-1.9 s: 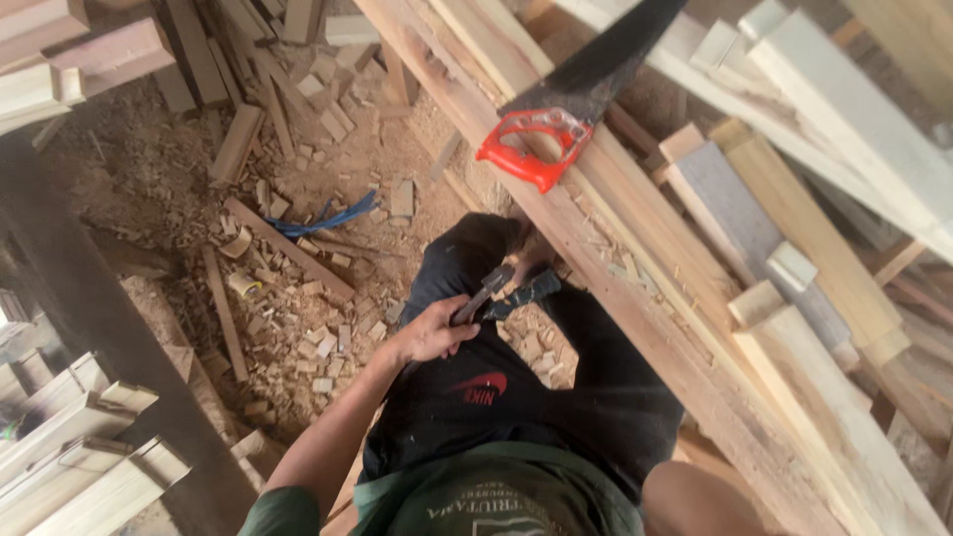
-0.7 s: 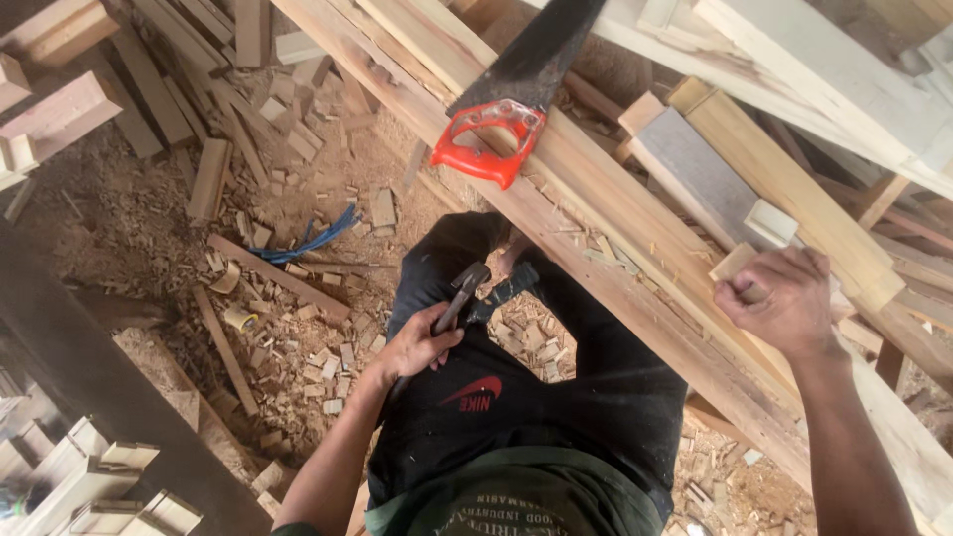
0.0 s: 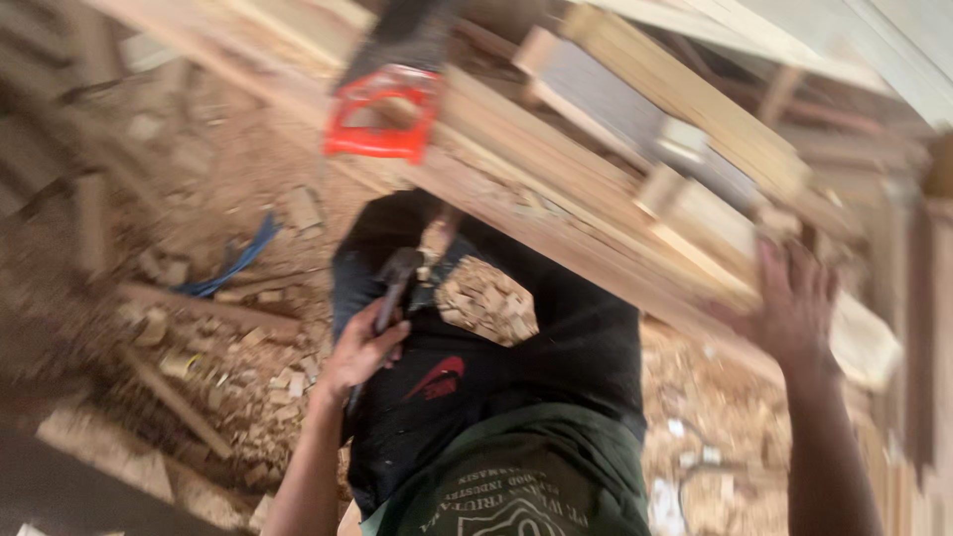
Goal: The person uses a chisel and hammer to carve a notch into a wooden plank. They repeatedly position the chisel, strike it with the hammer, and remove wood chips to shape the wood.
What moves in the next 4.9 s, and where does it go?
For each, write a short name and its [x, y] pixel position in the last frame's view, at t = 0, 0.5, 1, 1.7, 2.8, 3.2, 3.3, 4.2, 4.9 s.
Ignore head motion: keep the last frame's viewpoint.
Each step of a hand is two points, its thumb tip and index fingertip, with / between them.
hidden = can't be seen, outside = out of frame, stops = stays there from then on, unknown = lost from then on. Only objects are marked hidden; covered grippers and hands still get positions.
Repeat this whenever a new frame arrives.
claw hammer: [378, 328] [377, 336] [384, 327] [389, 309] [385, 311] [387, 312] [387, 310] [387, 313] [382, 331]
pale yellow plank with tenons: [767, 275] [716, 310] [682, 323] [662, 310] [647, 300] [643, 302] [645, 301] [637, 300] [631, 319]
right hand: [709, 306]/[762, 237] [699, 355]/[731, 293] [658, 382]/[672, 326] [640, 364]/[655, 330] [626, 354]/[645, 312] [623, 357]/[641, 311] [625, 355]/[643, 311] [619, 359]/[639, 304] [617, 378]/[643, 313]

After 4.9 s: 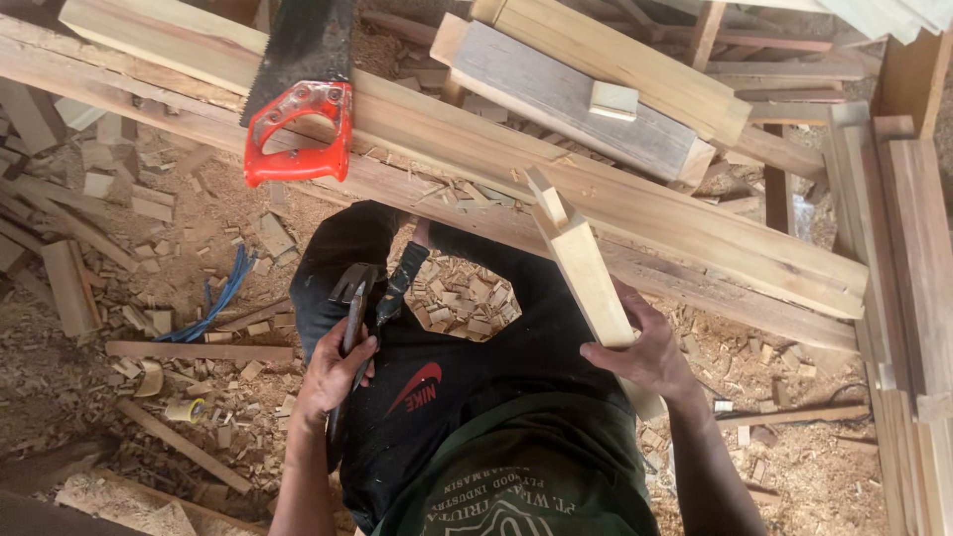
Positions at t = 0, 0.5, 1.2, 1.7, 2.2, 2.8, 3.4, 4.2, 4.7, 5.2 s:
chisel with dark taped handle: [395, 295] [394, 296] [381, 311] [387, 305] [394, 302] [392, 295] [389, 281] [390, 292] stops
pale yellow plank with tenons: [593, 290] [612, 306] [889, 243] [938, 258] stops
gray-faced plank with tenons: [573, 101] [573, 101] [573, 101] [573, 101] [573, 101] [573, 101] [573, 101] [566, 103] [646, 105] [765, 108]
left hand: [374, 339]/[369, 344] [373, 343]/[368, 347] [360, 354]/[360, 355] [364, 348]/[363, 351] [372, 345]/[369, 346] [368, 340]/[366, 344] [366, 329]/[364, 330] [365, 338]/[365, 341] stops
right hand: [588, 352]/[605, 282] [642, 373]/[610, 300] [864, 272]/[921, 236] [889, 251]/outside [784, 357]/[769, 357] [677, 473]/[691, 449] [549, 128]/[557, 71] [571, 137]/[576, 67] unknown

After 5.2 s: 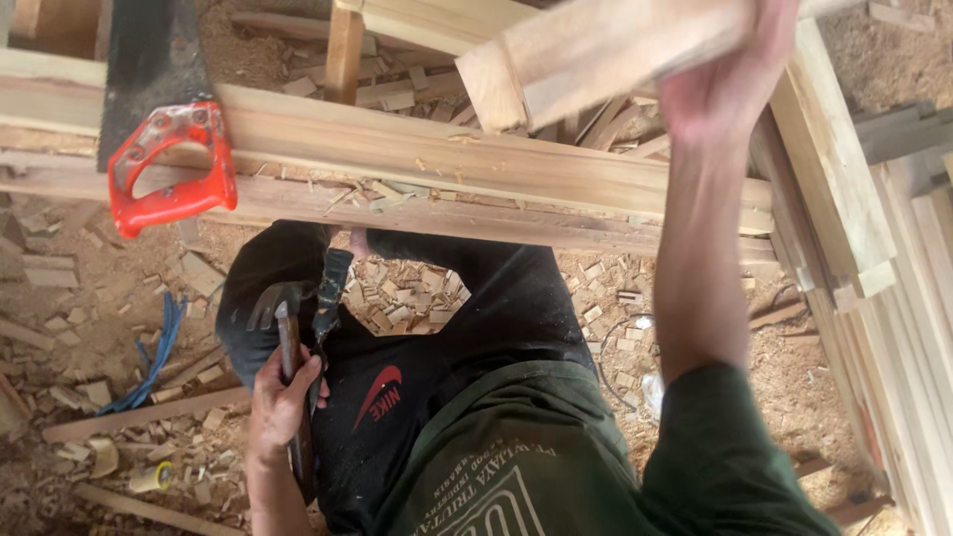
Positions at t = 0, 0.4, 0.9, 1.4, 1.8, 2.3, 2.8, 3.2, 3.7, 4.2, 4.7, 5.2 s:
claw hammer: [290, 369] [291, 372] [286, 371] [289, 376] [299, 370] [389, 347] [341, 319] [354, 305] [315, 318] [139, 201] [214, 203] [255, 265]
chisel with dark taped handle: [328, 305] [324, 308] [323, 305] [325, 314] [331, 305] [444, 268] [496, 80] [392, 75] [371, 69] [358, 87] [511, 10] [613, 133]
gray-faced plank with tenons: [633, 48] [615, 159] [594, 176] [590, 188] [597, 177] [591, 131] [591, 131] [591, 131] [591, 131] [591, 131] [591, 131] [584, 137]
left hand: [315, 358]/[313, 360] [314, 360]/[312, 362] [312, 362]/[308, 361] [313, 367]/[311, 368] [327, 359]/[320, 362] [421, 347]/[413, 342] [378, 315]/[366, 322] [384, 300]/[376, 309] [345, 309]/[335, 311] [127, 121]/[110, 111] [247, 203]/[227, 209] [288, 258]/[272, 266]
right hand: [776, 2]/outside [655, 149]/[635, 141] [613, 186]/[593, 213] [709, 177]/[711, 176] [703, 162]/[716, 162] [430, 299]/[410, 292] [517, 7]/[463, 52] [394, 39]/[382, 99] [339, 23]/[342, 76] [335, 56]/[345, 110] outside/[494, 2] [594, 181]/[605, 113]

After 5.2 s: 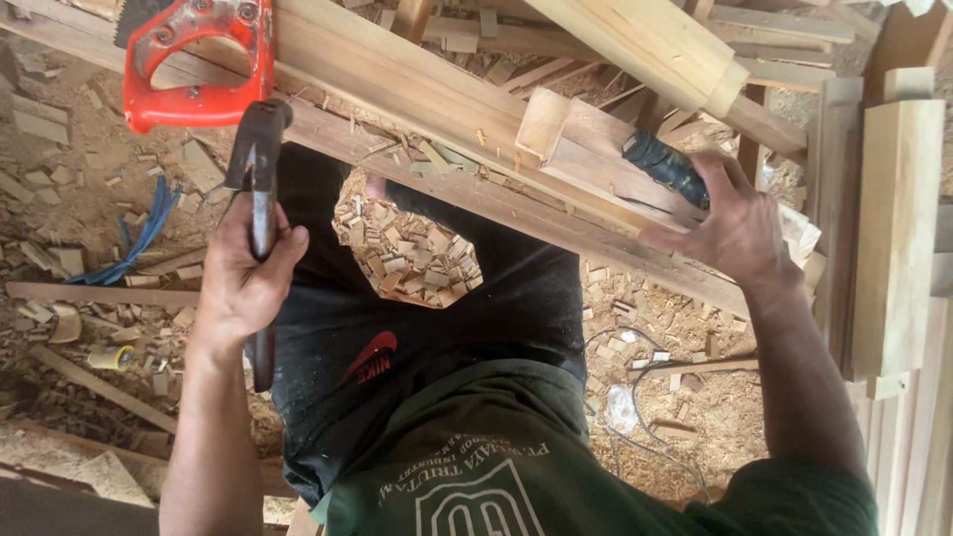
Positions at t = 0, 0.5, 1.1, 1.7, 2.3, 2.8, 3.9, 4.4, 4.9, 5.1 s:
claw hammer: [262, 231] [266, 253] [259, 237] [133, 229] [212, 137] [263, 173] hidden [500, 146] [393, 174] [362, 186]
chisel with dark taped handle: [688, 182] [738, 164] [598, 36] [498, 19] [712, 26] [671, 76] [667, 100] [843, 103] [713, 163] [700, 152]
gray-faced plank with tenons: [655, 176] [682, 188] [674, 181] [674, 181] [674, 181] [674, 181] [674, 181] [674, 181] [689, 205] [674, 185]
left hand: [301, 231]/[281, 236] [302, 251]/[282, 256] [298, 240]/[279, 244] [161, 140]/[153, 137] [253, 142]/[231, 148] [312, 184]/[285, 187] unknown
right hand: [649, 226]/[686, 157] [696, 207]/[705, 186] outside/[589, 25] outside/[428, 20] outside/[731, 9] [663, 56]/[659, 29] [601, 101]/[612, 105] [756, 89]/[770, 50] [675, 203]/[696, 171] [658, 194]/[686, 133]

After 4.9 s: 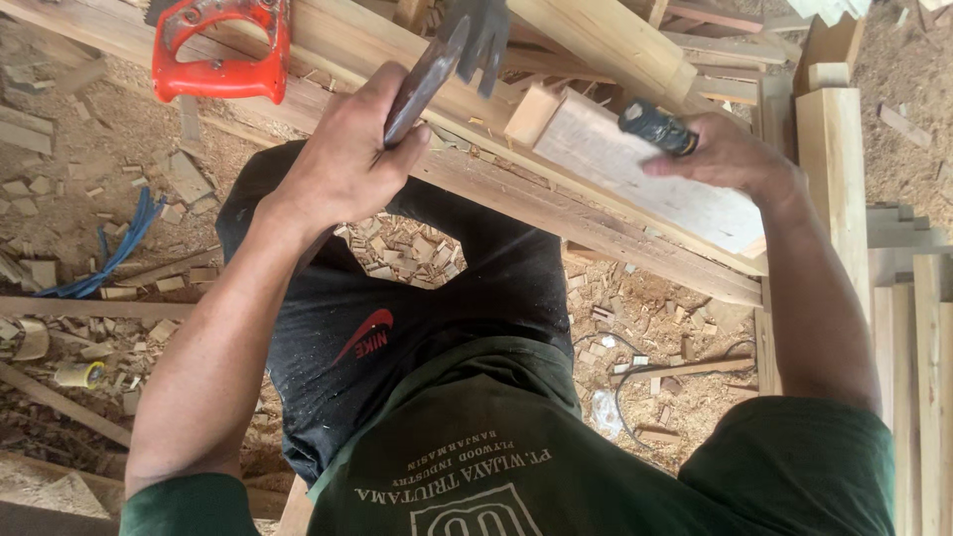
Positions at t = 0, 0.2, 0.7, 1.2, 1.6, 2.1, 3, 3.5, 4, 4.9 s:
claw hammer: [405, 116] [377, 128] [366, 130] [194, 90] [294, 87] [328, 92] [306, 122] [409, 206] [314, 276] [278, 290]
chisel with dark taped handle: [673, 137] [661, 126] [603, 39] [456, 23] [473, 30] [465, 63] [580, 33] [460, 164] [349, 233] [296, 233]
gray-faced plank with tenons: [655, 176] [641, 154] [676, 106] [676, 106] [676, 106] [676, 106] [676, 106] [676, 106] [653, 188] [725, 185]
left hand: [422, 132]/[404, 122] [400, 143]/[380, 128] [391, 144]/[370, 142] [241, 103]/[224, 105] [300, 102]/[285, 98] [339, 102]/[324, 100] [339, 138]/[320, 134] [436, 219]/[433, 196] [341, 275]/[335, 275] [292, 275]/[292, 273]
right hand: [643, 172]/[659, 148] [628, 163]/[649, 113] [603, 7]/[594, 43] [445, 2]/[422, 23] [471, 9]/[434, 15] [464, 43]/[436, 50] outside/[563, 13] [463, 195]/[444, 164] [591, 209]/[606, 138] [833, 224]/[830, 168]

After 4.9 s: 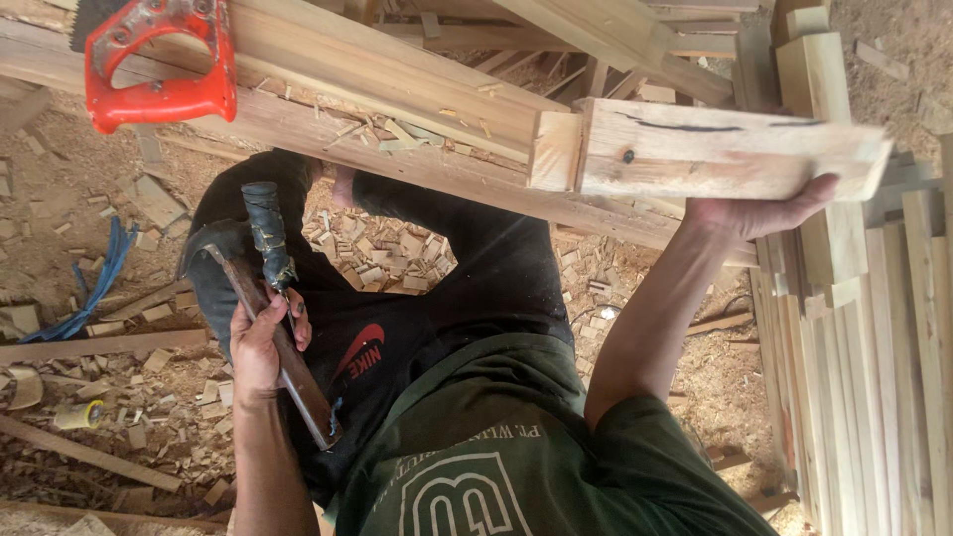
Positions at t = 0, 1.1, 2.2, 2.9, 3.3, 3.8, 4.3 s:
claw hammer: [265, 317] [265, 318] [384, 243] [232, 223] [98, 133] [181, 88] [240, 88]
chisel with dark taped handle: [276, 256] [274, 257] [416, 142] [378, 21] [382, 19] [382, 28] [390, 15]
gray-faced plank with tenons: [715, 152] [637, 161] [550, 57] stops
left hand: [277, 300]/[277, 298] [277, 300]/[277, 296] [412, 241]/[400, 212] [272, 221]/[259, 213] [159, 140]/[151, 140] [202, 94]/[197, 100] [239, 103]/[231, 111]
right hand: [831, 181]/[822, 122] [637, 199]/[662, 192] [433, 164]/[394, 164] outside/[350, 41] outside/[353, 47] outside/[353, 52] outside/[363, 26]

